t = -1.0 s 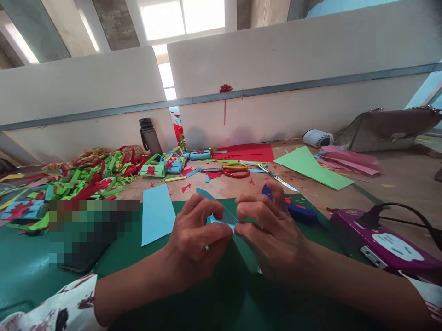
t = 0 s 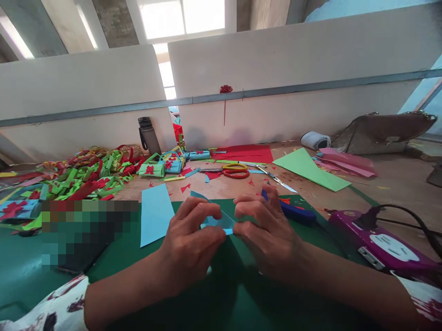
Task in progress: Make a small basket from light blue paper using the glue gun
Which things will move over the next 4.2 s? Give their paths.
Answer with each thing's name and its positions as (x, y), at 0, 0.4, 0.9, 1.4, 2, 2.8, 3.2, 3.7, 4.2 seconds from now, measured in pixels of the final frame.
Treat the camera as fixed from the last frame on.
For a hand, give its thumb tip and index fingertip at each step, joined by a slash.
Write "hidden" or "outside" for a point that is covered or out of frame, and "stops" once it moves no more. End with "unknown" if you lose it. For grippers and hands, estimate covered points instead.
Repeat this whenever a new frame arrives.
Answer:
folded light blue paper basket: (218, 217) (219, 214) (221, 211) (221, 216) (220, 212) (220, 220) (223, 238) stops
left hand: (219, 232)/(227, 242) (216, 231)/(224, 244) (224, 234)/(226, 239) (223, 221)/(217, 240) (213, 214)/(216, 221) (218, 228)/(219, 230) (221, 226)/(239, 215) (218, 229)/(226, 229) (212, 228)/(219, 233)
right hand: (246, 227)/(238, 236) (247, 226)/(238, 235) (235, 220)/(232, 214) (242, 218)/(236, 191) (243, 213)/(235, 216) (241, 222)/(237, 207) (241, 230)/(230, 207) (238, 229)/(227, 212) (238, 234)/(229, 230)

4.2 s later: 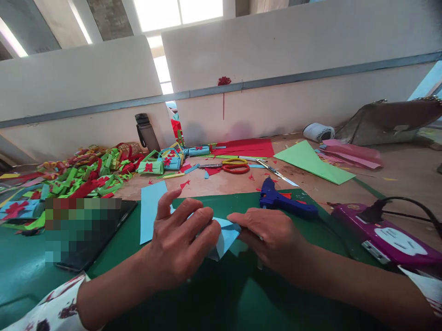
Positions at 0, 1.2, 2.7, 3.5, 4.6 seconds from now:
folded light blue paper basket: (220, 234) (221, 204) (216, 216) (212, 218) (204, 210)
left hand: (208, 225)/(216, 231) (223, 229)/(222, 227) (224, 243)/(215, 259) (222, 244)/(217, 259) (218, 232)/(218, 249)
right hand: (236, 231)/(227, 227) (238, 223)/(241, 231) (236, 227)/(235, 221) (241, 239)/(244, 251) (227, 236)/(229, 245)

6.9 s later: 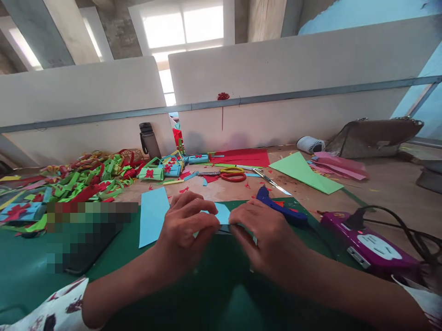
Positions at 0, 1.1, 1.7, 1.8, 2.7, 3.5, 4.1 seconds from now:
folded light blue paper basket: (219, 217) (218, 222) (218, 226) (218, 226) (218, 224) (217, 221) (217, 220)
left hand: (216, 219)/(220, 229) (214, 219)/(218, 231) (214, 223)/(218, 236) (215, 223)/(218, 236) (215, 224)/(217, 239) (215, 226)/(220, 239) (216, 227)/(221, 240)
right hand: (234, 223)/(231, 232) (233, 229)/(230, 231) (237, 234)/(238, 242) (238, 234)/(240, 244) (236, 238)/(238, 240) (237, 239)/(237, 246) (237, 239)/(239, 249)

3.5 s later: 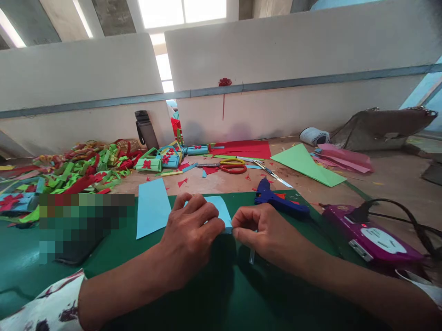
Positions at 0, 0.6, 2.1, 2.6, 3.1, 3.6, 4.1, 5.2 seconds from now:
left hand: (216, 219)/(221, 232) (216, 221)/(222, 234) (218, 223)/(221, 236) (213, 222)/(219, 234) (221, 223)/(224, 235) (217, 225)/(219, 226) (219, 221)/(220, 233) (209, 235)/(208, 222)
right hand: (238, 233)/(238, 240) (238, 232)/(240, 242) (235, 224)/(230, 235) (248, 228)/(236, 231) (236, 225)/(229, 235) (240, 219)/(236, 229) (237, 222)/(233, 232) (233, 214)/(234, 214)

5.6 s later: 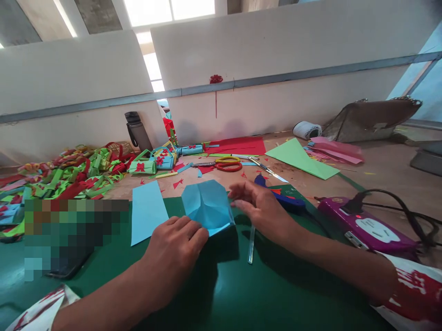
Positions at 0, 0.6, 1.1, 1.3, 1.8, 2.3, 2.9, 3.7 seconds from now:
folded light blue paper basket: (208, 209) (207, 210) (208, 210) (207, 211) (204, 214) (204, 218) (203, 220) (208, 215)
left hand: (197, 233)/(202, 243) (203, 230)/(201, 241) (204, 237)/(201, 245) (199, 236)/(198, 246) (185, 194)/(184, 185) (198, 204)/(192, 220) (197, 210)/(199, 217) (196, 239)/(208, 227)
right hand: (236, 203)/(228, 193) (228, 230)/(215, 229) (228, 234)/(221, 242) (226, 233)/(219, 241) (230, 227)/(227, 241) (227, 241)/(211, 242) (230, 250)/(208, 249) (229, 233)/(229, 242)

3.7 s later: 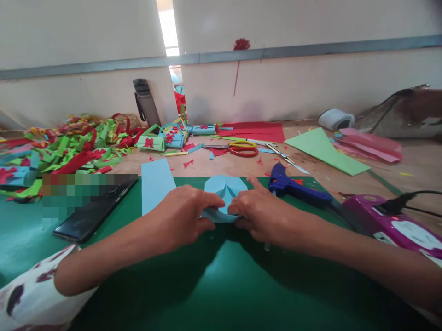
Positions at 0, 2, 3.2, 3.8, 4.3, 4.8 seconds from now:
left hand: (213, 222)/(225, 211) (209, 186)/(208, 174) (214, 199)/(217, 190) (210, 200)/(206, 209) (210, 199)/(205, 207) (211, 198)/(207, 206)
right hand: (247, 220)/(247, 229) (244, 211)/(245, 225) (233, 205)/(240, 213) (255, 183)/(253, 183) (248, 203)/(251, 207) (245, 200)/(243, 181)

